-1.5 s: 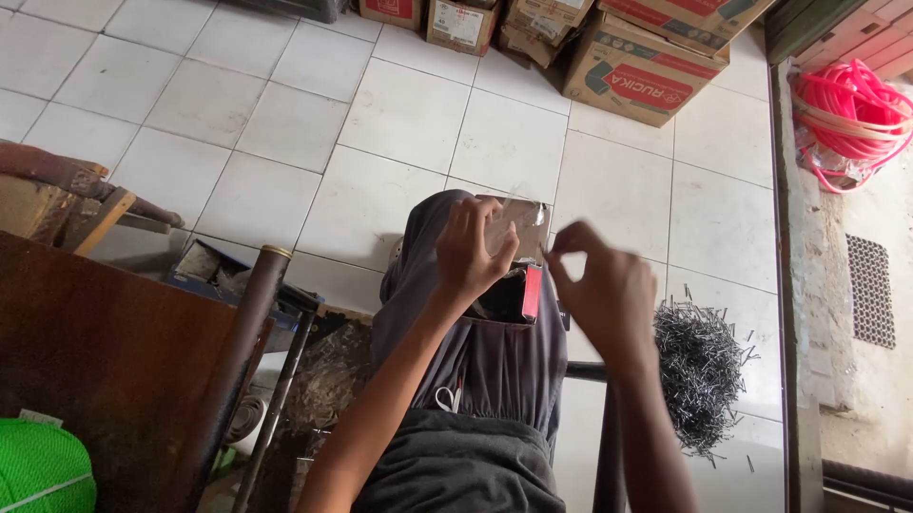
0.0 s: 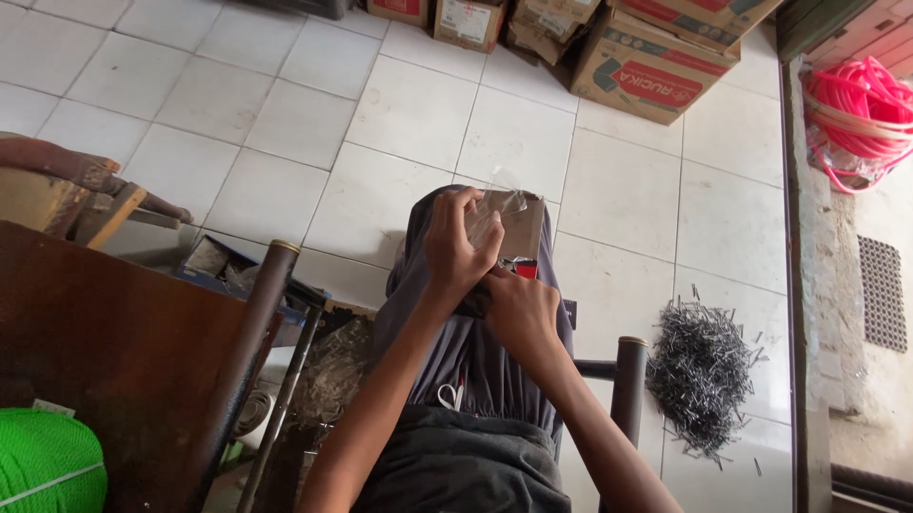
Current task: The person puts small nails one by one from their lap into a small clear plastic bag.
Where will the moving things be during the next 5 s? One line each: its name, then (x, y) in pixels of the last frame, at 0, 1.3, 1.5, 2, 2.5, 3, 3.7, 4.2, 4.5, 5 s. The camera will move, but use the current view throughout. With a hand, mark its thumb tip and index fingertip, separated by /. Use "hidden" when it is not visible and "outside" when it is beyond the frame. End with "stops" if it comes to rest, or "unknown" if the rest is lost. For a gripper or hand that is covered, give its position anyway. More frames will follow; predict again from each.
small clear plastic bag: (492, 211) (487, 212) (487, 214) (483, 211) (482, 213) (484, 220) (472, 218) (460, 205) (464, 206) (480, 212)
small dark nail: hidden hidden hidden hidden (529, 244) (504, 197) hidden hidden hidden hidden
left hand: (495, 215)/(482, 195) (492, 215)/(482, 198) (494, 216)/(484, 198) (491, 216)/(481, 199) (492, 220)/(482, 203) (495, 225)/(484, 207) (486, 218)/(470, 196) (475, 215)/(458, 189) (478, 213)/(463, 187) (492, 223)/(481, 198)
right hand: (490, 302)/(486, 293) (503, 298)/(486, 294) (510, 301)/(493, 296) (493, 300)/(487, 294) (529, 248)/(529, 237) (518, 213)/(509, 202) (490, 299)/(476, 303) (493, 299)/(475, 297) (489, 298)/(475, 294) (489, 301)/(480, 301)

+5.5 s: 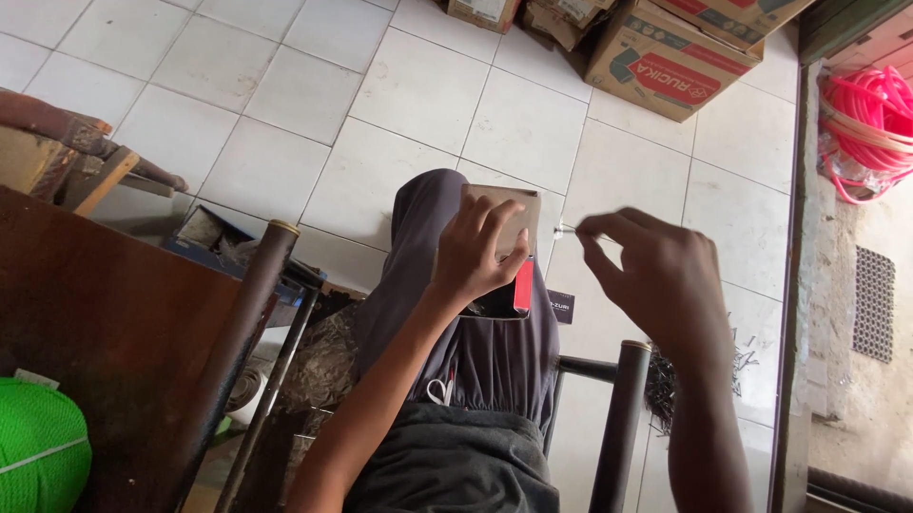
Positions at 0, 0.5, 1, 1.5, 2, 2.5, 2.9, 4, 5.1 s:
small clear plastic bag: (505, 232) (506, 231) (494, 221) (492, 217) (493, 214) (502, 215) (507, 218) (507, 223) (497, 214)
small dark nail: (565, 228) (519, 234) hidden hidden hidden hidden hidden hidden hidden
small dark nail: hidden hidden hidden hidden hidden hidden (511, 276) (509, 226) hidden
left hand: (521, 231)/(522, 204) (519, 235)/(522, 212) (509, 225)/(500, 201) (504, 220)/(496, 195) (503, 223)/(496, 201) (509, 223)/(503, 201) (509, 225)/(504, 201) (512, 231)/(507, 211) (504, 223)/(498, 200)
right hand: (578, 240)/(575, 237) (545, 236)/(542, 236) (579, 226)/(570, 212) (497, 299)/(493, 299) (488, 305)/(491, 300) (486, 305)/(491, 303) (519, 293)/(518, 280) (525, 221)/(528, 209) (473, 300)/(485, 297)

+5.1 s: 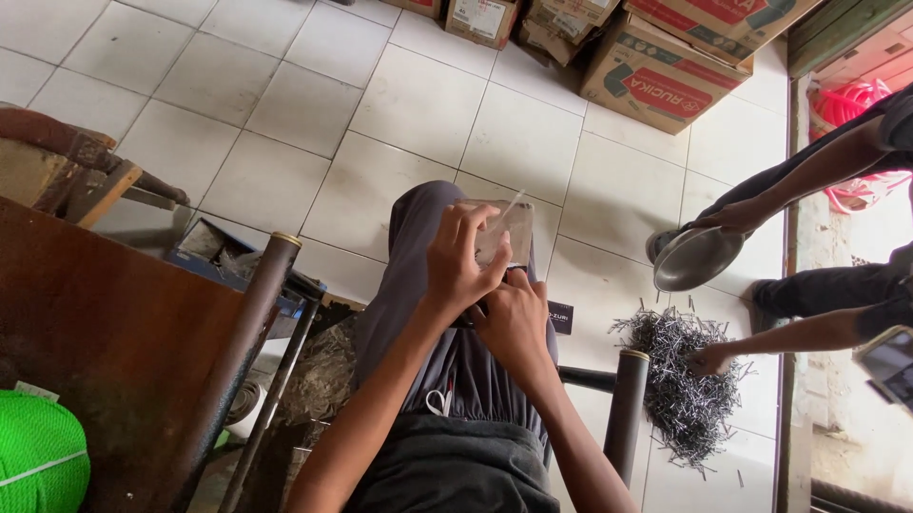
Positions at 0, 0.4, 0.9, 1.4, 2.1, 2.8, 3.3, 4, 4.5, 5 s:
small clear plastic bag: (496, 227) (495, 227) (497, 228) (491, 233) (493, 232) (501, 240) (505, 236) (531, 233) (531, 240) (485, 217)
left hand: (503, 235)/(497, 213) (501, 236)/(495, 214) (503, 235)/(496, 215) (501, 234)/(494, 214) (504, 236)/(498, 213) (512, 243)/(510, 223) (511, 242)/(505, 222) (537, 266)/(508, 196) (543, 275)/(539, 260) (505, 243)/(503, 221)
right hand: (473, 311)/(484, 308) (472, 313)/(480, 313) (477, 314)/(485, 317) (490, 317)/(491, 315) (480, 303)/(484, 309) (525, 236)/(522, 235) (540, 232)/(539, 213) (580, 213)/(574, 200) (598, 208)/(599, 183) (500, 307)/(484, 290)

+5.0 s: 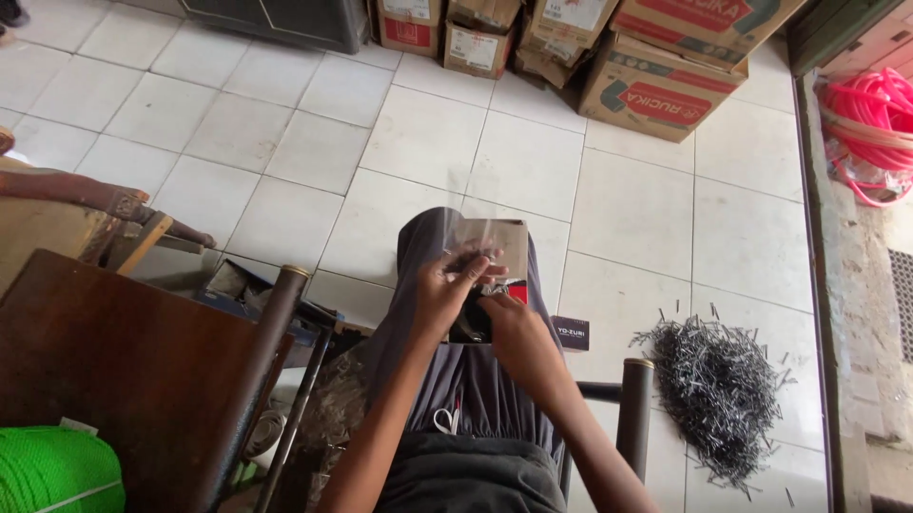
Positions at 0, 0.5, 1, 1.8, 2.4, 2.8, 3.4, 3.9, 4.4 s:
small clear plastic bag: (471, 237) (469, 233) (506, 245) (471, 245) (463, 228) (454, 238) (450, 233) (473, 249) (479, 252)
left hand: (491, 259)/(489, 240) (490, 255)/(487, 236) (529, 265)/(525, 249) (497, 270)/(492, 253) (482, 254)/(484, 244) (474, 259)/(474, 242) (474, 254)/(474, 242) (492, 269)/(487, 261) (495, 273)/(493, 262)
right hand: (495, 321)/(478, 306) (474, 307)/(471, 299) (498, 307)/(488, 299) (473, 322)/(463, 302) (485, 319)/(473, 317) (475, 315)/(471, 318) (478, 307)/(470, 294) (508, 246)/(505, 239) (506, 230)/(496, 233)

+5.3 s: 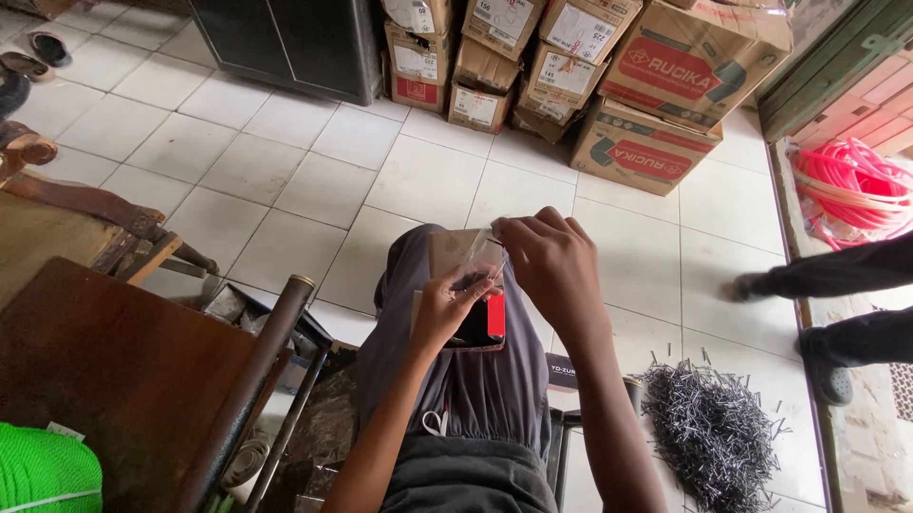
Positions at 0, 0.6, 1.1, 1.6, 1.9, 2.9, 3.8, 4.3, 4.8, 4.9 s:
small clear plastic bag: (478, 261) (471, 264) (443, 250) (446, 246) (449, 244) (449, 244) (464, 255) (463, 256) (442, 254) (424, 241)
left hand: (492, 281)/(493, 266) (485, 279)/(490, 271) (456, 259)/(465, 248) (456, 260)/(464, 250) (458, 262)/(464, 252) (461, 263)/(464, 252) (473, 272)/(474, 259) (472, 273)/(473, 260) (449, 264)/(453, 253) (440, 260)/(445, 247)
right hand: (505, 233)/(497, 233) (512, 230)/(504, 224) (488, 295)/(477, 288) (479, 332)/(464, 333) (484, 335)/(473, 337) (472, 315)/(467, 308) (480, 236)/(477, 229) (484, 233)/(478, 226) (499, 253)/(486, 244) (480, 305)/(474, 294)

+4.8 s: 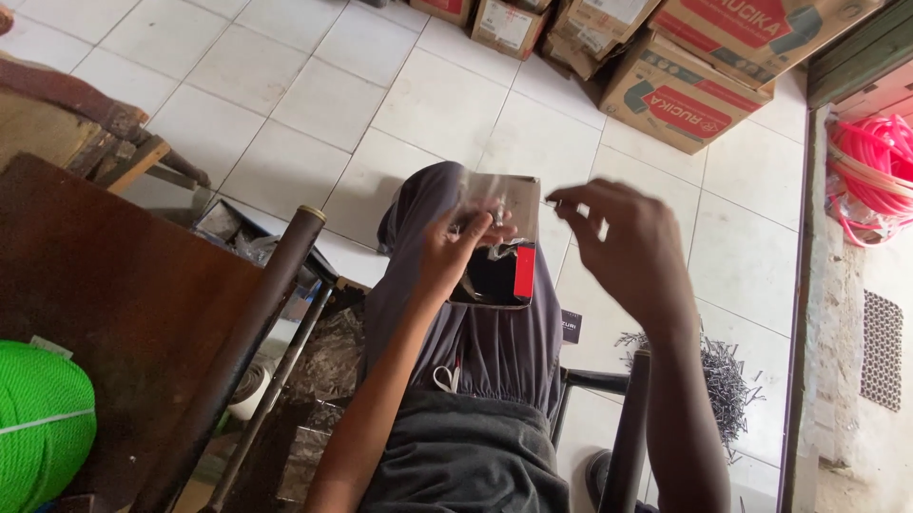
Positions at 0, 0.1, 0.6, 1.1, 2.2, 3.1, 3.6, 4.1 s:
small clear plastic bag: (482, 202) (462, 185) (483, 190) (499, 203) stops
left hand: (489, 215)/(493, 203) (479, 210)/(485, 195) (491, 214)/(496, 200) (505, 224)/(508, 205) (501, 233)/(499, 214) (512, 227)/(507, 212) stops
right hand: (562, 214)/(547, 200) (522, 268)/(516, 254) (512, 301)/(493, 286) (545, 169)/(542, 164) (580, 166)/(555, 144) (490, 289)/(475, 275) (493, 291)/(483, 282) (491, 302)/(485, 292)

